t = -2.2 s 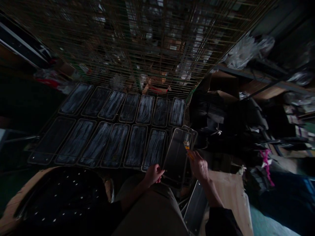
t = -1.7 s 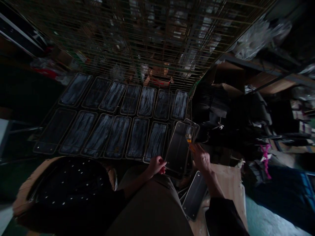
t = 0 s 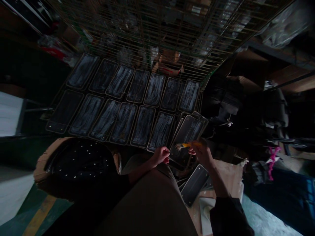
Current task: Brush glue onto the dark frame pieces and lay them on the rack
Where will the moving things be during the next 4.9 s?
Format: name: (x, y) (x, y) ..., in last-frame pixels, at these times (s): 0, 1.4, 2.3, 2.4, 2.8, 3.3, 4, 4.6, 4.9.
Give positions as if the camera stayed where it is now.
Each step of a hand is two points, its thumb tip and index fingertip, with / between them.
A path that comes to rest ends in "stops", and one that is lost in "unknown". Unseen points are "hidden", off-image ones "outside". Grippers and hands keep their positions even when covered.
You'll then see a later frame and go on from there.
yellow-handled glue brush: (188, 145) (190, 143) (186, 160) (187, 162) (198, 145) (196, 160) (196, 148) (186, 154) (184, 158)
right hand: (192, 144)/(189, 143) (194, 143)/(191, 141) (192, 164)/(188, 162) (194, 162)/(191, 161) (203, 152)/(201, 149) (201, 162)/(198, 161) (201, 148)/(199, 147) (193, 155)/(190, 155) (192, 158)/(189, 159)

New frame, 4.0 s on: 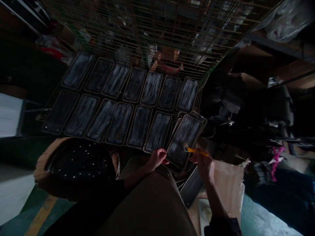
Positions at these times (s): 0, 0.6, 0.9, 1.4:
yellow-handled glue brush: (192, 150) (181, 156) (179, 160) (196, 143)
right hand: (197, 150)/(195, 149) (188, 157)/(186, 157) (187, 160)/(184, 162) (204, 146)/(201, 146)

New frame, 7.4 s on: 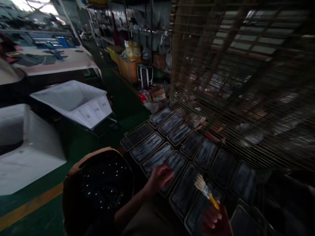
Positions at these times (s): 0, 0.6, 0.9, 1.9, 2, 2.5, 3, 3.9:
yellow-handled glue brush: (210, 197) outside outside outside outside outside outside hidden
left hand: (175, 172)/(173, 176) outside outside outside outside outside outside outside
right hand: (225, 213)/(218, 209) outside outside outside outside outside outside unknown

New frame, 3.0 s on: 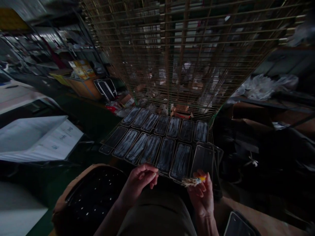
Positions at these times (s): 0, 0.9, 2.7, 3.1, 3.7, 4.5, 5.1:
yellow-handled glue brush: (198, 180) hidden hidden outside outside outside outside
left hand: (153, 174)/(155, 172) (150, 174)/(150, 181) (184, 204)/(176, 202) (191, 205)/(182, 198) (200, 208)/(190, 201) (201, 209)/(191, 202) (202, 209)/(192, 202)

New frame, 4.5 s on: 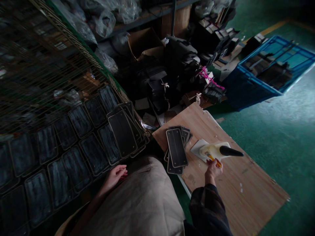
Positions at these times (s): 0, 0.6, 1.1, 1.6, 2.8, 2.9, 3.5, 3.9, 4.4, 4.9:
yellow-handled glue brush: (212, 158) (211, 166) (211, 166) (205, 161) (99, 118) (100, 118) (104, 123) (111, 155) (97, 122) (104, 156)
left hand: (126, 168)/(125, 167) (127, 167)/(126, 166) (127, 163)/(126, 163) (126, 157)/(127, 161) (110, 156)/(110, 160) stops
right hand: (215, 159)/(215, 159) (217, 167)/(215, 167) (218, 166)/(214, 165) (205, 162)/(204, 159) (101, 121)/(102, 119) (102, 121)/(103, 120) (106, 126)/(107, 124) (114, 154)/(113, 153) (98, 124)/(100, 123) (105, 153)/(106, 152)

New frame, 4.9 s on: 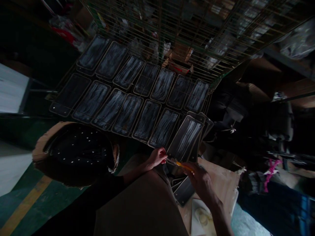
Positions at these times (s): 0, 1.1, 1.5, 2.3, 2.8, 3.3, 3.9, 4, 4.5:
yellow-handled glue brush: (180, 165) (178, 161) (190, 159) (197, 149) (200, 133) (200, 129) (200, 141) (198, 145) (187, 172)
right hand: (187, 168)/(183, 163) (186, 164)/(182, 160) (199, 163)/(196, 159) (203, 150)/(202, 147) (203, 138)/(201, 135) (201, 134)/(199, 131) (204, 150)/(202, 145) (201, 152)/(199, 147) (192, 181)/(189, 174)

